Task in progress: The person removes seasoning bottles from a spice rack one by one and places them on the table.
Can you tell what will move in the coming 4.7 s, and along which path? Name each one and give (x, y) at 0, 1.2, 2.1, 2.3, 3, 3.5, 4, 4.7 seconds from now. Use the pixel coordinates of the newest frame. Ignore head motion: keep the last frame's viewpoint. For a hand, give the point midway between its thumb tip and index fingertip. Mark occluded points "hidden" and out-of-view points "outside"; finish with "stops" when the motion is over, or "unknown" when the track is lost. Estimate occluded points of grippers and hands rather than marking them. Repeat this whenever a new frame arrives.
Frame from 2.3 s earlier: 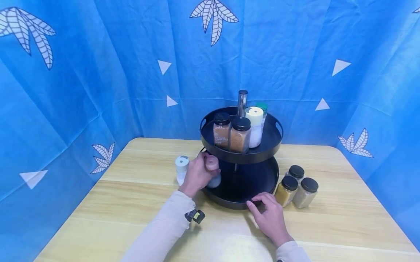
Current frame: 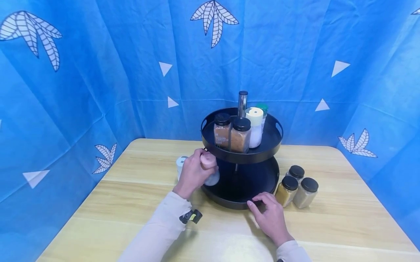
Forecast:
pink-capped seasoning bottle: (210, 169) (202, 168) (190, 170) (188, 170) (184, 180) (184, 182) stops
left hand: (208, 160) (200, 160) (189, 165) (188, 165) (185, 175) (186, 177) stops

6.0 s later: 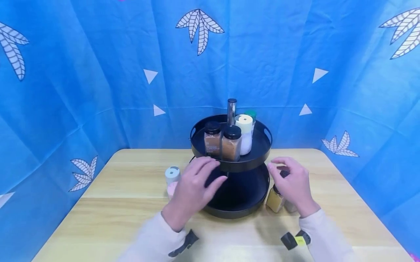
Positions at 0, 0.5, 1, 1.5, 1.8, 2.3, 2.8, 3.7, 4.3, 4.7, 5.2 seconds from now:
green-capped seasoning bottle: (253, 121) (253, 121) (253, 121) (253, 121) (253, 121) (253, 121) (252, 134) (252, 133) (252, 132) (253, 132) (255, 131)
left hand: (219, 171) (237, 169) (233, 168) (215, 163) (207, 160) stops
right hand: (268, 164) (272, 138) (270, 137) (268, 135) (264, 132) (254, 128) (248, 127) (247, 127) (248, 126) stops

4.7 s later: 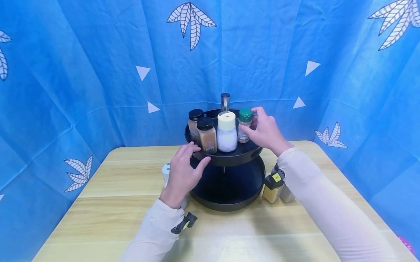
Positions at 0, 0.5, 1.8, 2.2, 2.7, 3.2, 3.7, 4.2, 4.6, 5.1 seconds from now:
green-capped seasoning bottle: (245, 126) (247, 125) (253, 121) (255, 120) (255, 119) (259, 119) (265, 117) (270, 117) (273, 117) (276, 119)
right hand: (243, 120) (244, 119) (250, 115) (253, 114) (255, 112) (259, 111) (264, 109) (269, 108) (273, 108) (276, 109)

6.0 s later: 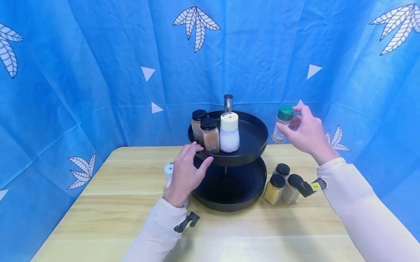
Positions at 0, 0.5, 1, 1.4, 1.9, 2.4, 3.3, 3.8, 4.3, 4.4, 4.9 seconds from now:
green-capped seasoning bottle: (282, 124) (287, 129) (290, 133) (293, 135) (295, 138) (297, 143) (301, 152) (301, 156) (300, 159) (300, 160) (300, 163)
right hand: (283, 117) (288, 121) (291, 125) (295, 127) (297, 130) (299, 135) (302, 144) (303, 150) (301, 153) (301, 154) (300, 157)

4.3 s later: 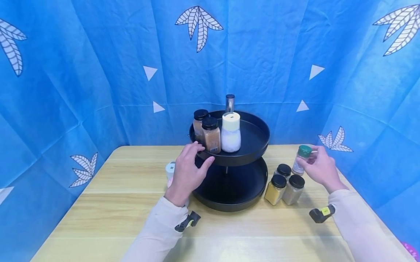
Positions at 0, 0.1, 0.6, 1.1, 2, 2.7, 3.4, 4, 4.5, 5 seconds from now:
green-capped seasoning bottle: (301, 159) (301, 160) (301, 163) (302, 164) (301, 166) (299, 169) stops
right hand: (302, 154) (302, 154) (301, 157) (302, 158) (300, 161) (297, 165) (295, 169) stops

